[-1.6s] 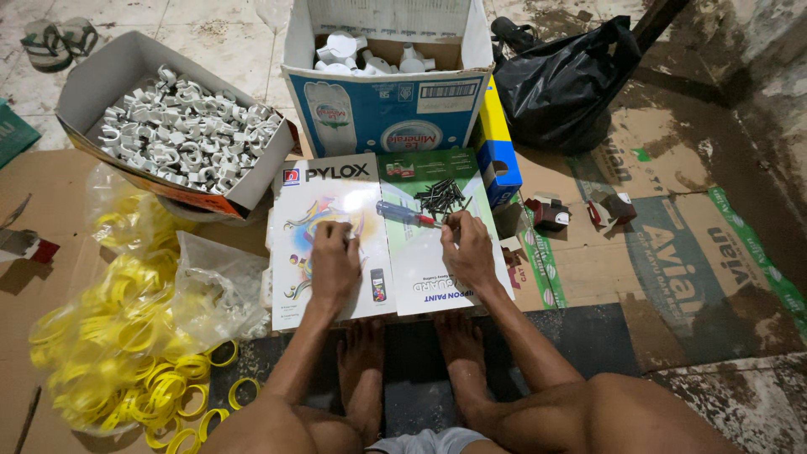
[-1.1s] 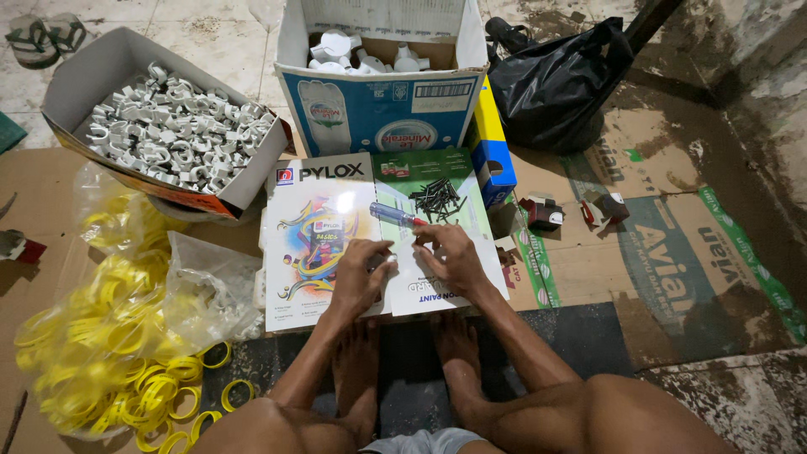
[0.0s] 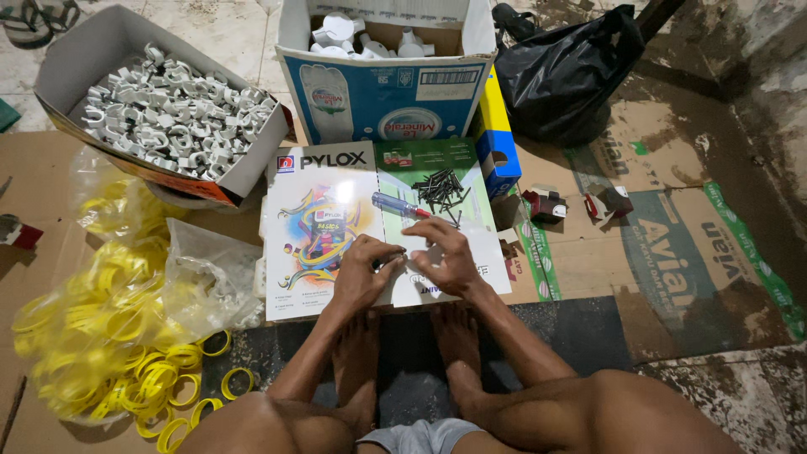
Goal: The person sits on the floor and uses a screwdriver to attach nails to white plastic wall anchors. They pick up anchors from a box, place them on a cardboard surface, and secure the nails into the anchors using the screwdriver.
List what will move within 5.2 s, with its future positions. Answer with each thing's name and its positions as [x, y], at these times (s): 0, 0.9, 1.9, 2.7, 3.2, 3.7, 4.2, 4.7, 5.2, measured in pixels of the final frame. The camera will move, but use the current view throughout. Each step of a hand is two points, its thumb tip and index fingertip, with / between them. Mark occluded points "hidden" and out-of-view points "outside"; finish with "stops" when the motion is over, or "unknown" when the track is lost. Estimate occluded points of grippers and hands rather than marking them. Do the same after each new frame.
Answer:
screwdriver with blue and red handle: [416, 212] [433, 227] [441, 274] [450, 271] [451, 272] [452, 271] [452, 249] [433, 231] [432, 230]
white plastic clip anchor: [401, 259] [414, 281] [408, 285] [411, 282] [411, 282] [412, 281] [412, 276] [382, 251] [362, 236]
small black nail: [405, 256] [416, 276] hidden hidden hidden hidden [413, 271] [381, 248] hidden
left hand: [399, 263]/[402, 251] [412, 285]/[414, 278] [412, 284]/[406, 283] [414, 285]/[410, 282] [413, 285]/[413, 280] [413, 285]/[411, 282] [412, 280]/[410, 271] [379, 245]/[377, 225] [364, 235]/[359, 220]
right hand: [409, 248]/[402, 234] [446, 234]/[441, 227] [458, 279]/[444, 274] [476, 278]/[458, 275] [470, 284]/[460, 278] [475, 282]/[463, 277] [463, 269]/[460, 254] [439, 239]/[442, 230] [437, 240]/[441, 228]

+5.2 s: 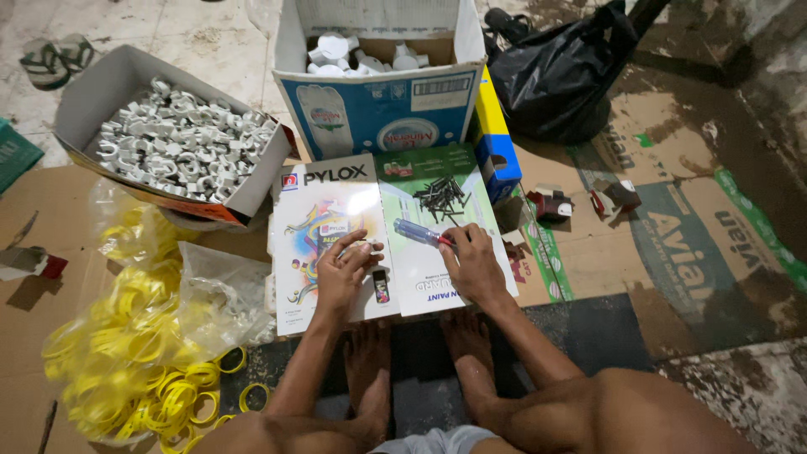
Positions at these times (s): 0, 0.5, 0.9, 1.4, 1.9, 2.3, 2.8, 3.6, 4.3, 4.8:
white plastic clip anchor: [367, 248] [243, 158] hidden hidden hidden hidden hidden hidden hidden hidden
clear plastic bag of anchors: [224, 298] [224, 298] [224, 298] [224, 298] [224, 298] [224, 298] [224, 298] [225, 291] [233, 296] [251, 306]
left hand: [368, 248]/[363, 233] [239, 155]/[230, 158] [147, 111]/[144, 112] [354, 207]/[352, 201] [360, 222]/[362, 216] [361, 221]/[362, 214] [346, 225]/[347, 226] [228, 312]/[220, 305] [278, 250]/[260, 256] [270, 265]/[257, 263]
right hand: [441, 248]/[445, 236] [440, 246]/[444, 235] [440, 246]/[444, 234] [521, 236]/[517, 227] [529, 342]/[538, 333] [518, 330]/[522, 332] [443, 243]/[442, 240] [423, 234]/[423, 230] stops

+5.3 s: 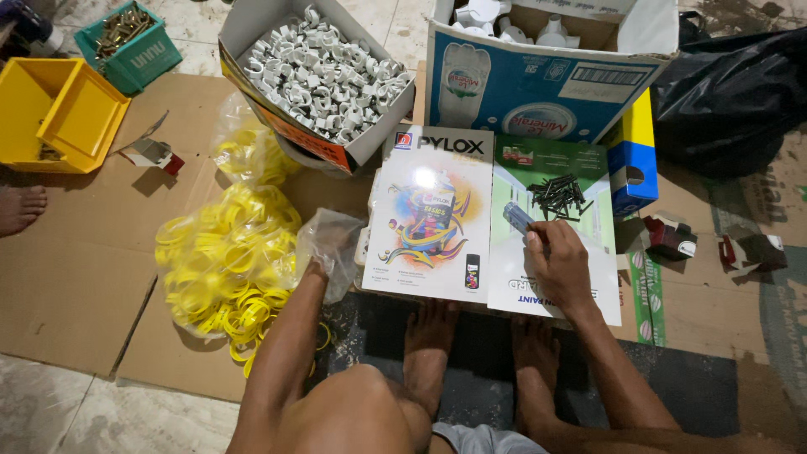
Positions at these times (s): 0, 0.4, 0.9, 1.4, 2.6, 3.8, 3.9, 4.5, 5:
clear plastic bag of anchors: [329, 251] [323, 228] [314, 231] [329, 233] stops
handful of white plastic anchors: hidden hidden [317, 220] [300, 247] [444, 196] [454, 199] [457, 200] [443, 197] [443, 197]
left hand: [331, 218]/[337, 224] [344, 198]/[339, 210] [320, 242]/[311, 228] [311, 242]/[307, 246] [450, 208]/[454, 186] [463, 198]/[466, 184] [474, 206]/[472, 194] [512, 233]/[515, 226] [508, 237]/[510, 220]

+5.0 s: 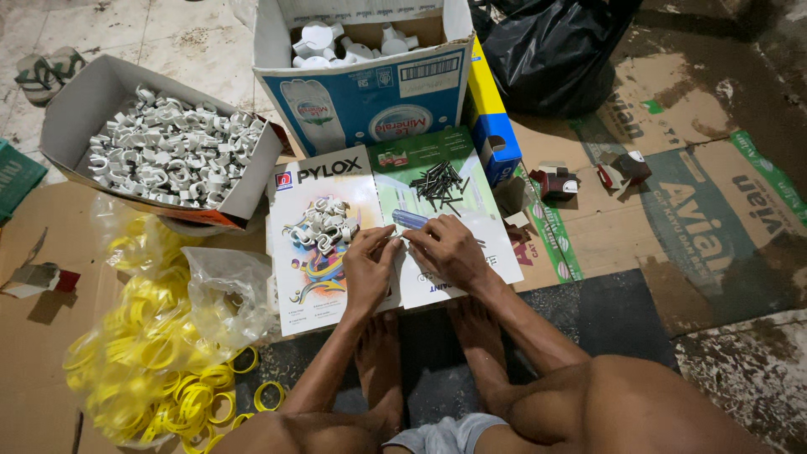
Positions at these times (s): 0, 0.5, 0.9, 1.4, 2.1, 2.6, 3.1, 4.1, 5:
screwdriver with blue and red handle: [429, 226] [429, 226] [429, 226] [429, 226] [437, 230] [439, 227] [449, 251] [446, 269] [454, 253]
white plastic clip anchor: [397, 237] [401, 238] [408, 248] [408, 252] [406, 263] [418, 282] [415, 280] [411, 285] [418, 281]
small black nail: [401, 235] [405, 233] [413, 243] hidden hidden hidden [418, 275] hidden [420, 277]
left hand: [397, 240]/[393, 224] [402, 242]/[401, 229] [410, 253]/[411, 241] [410, 256]/[411, 244] [404, 270]/[409, 256] [417, 284]/[418, 274] [416, 285]/[416, 276] [415, 288]/[412, 283] [415, 286]/[416, 278]
right hand: [413, 242]/[407, 237] [417, 239]/[407, 234] [415, 242]/[417, 241] [419, 230]/[422, 225] [433, 235]/[435, 222] [436, 230]/[439, 220] [447, 258]/[445, 244] [446, 273]/[440, 262] [453, 260]/[440, 248]

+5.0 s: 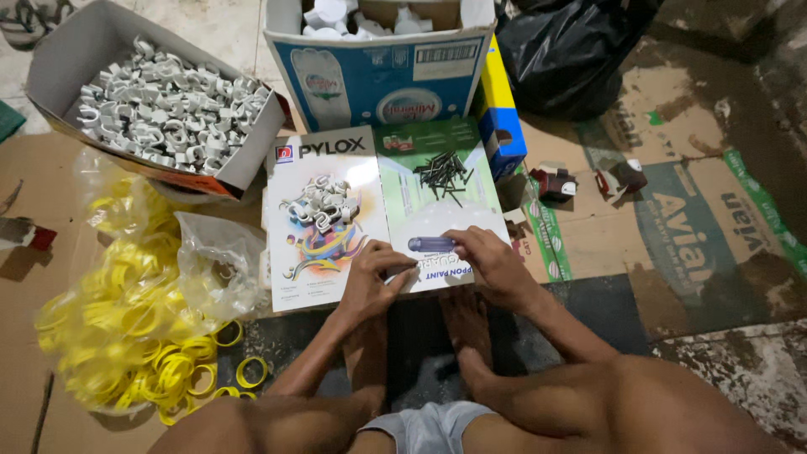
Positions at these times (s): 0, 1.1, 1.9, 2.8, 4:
screwdriver with blue and red handle: [454, 243] [448, 257] [453, 244] [431, 218] [429, 215]
white plastic clip anchor: [415, 269] [409, 271] [415, 267] [372, 226] [189, 87]
left hand: [412, 273]/[414, 265] [414, 273]/[412, 266] [413, 274]/[414, 267] [361, 219]/[366, 206] [192, 81]/[168, 86]
right hand: [453, 250]/[442, 238] [452, 259]/[442, 254] [456, 251]/[447, 240] [425, 221]/[427, 209] [422, 221]/[427, 208]

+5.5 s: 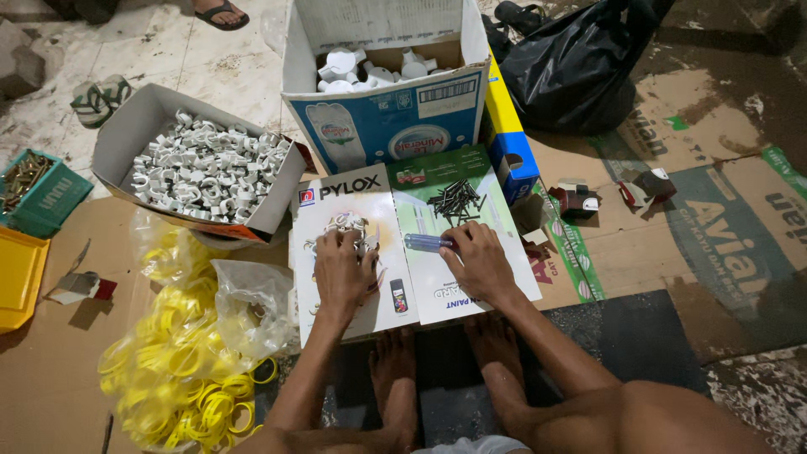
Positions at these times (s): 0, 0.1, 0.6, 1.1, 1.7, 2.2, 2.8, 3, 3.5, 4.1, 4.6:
screwdriver with blue and red handle: [448, 245] [448, 245] [448, 245] [448, 245] [448, 245] [448, 245] [448, 245] [448, 245] [450, 246] [459, 267] [464, 287]
white plastic clip anchor: hidden hidden [354, 245] [401, 263] [437, 294] stops
left hand: [373, 256]/[359, 238] [372, 257]/[359, 244] [362, 250]/[353, 241] [408, 267]/[401, 254] [439, 300]/[437, 290] [437, 302]/[437, 292] [436, 302]/[437, 293] [439, 302]/[437, 292] [437, 298]/[439, 290] [437, 297]/[438, 293] [437, 300]/[432, 301]
right hand: [442, 250]/[444, 238] [442, 251]/[444, 238] [441, 251]/[446, 239] [477, 231]/[479, 211] [474, 231]/[470, 221] [436, 276]/[434, 275] [437, 288]/[435, 284] [436, 294]/[439, 295] [463, 261]/[461, 240] [469, 275]/[472, 264] [476, 292]/[476, 286]

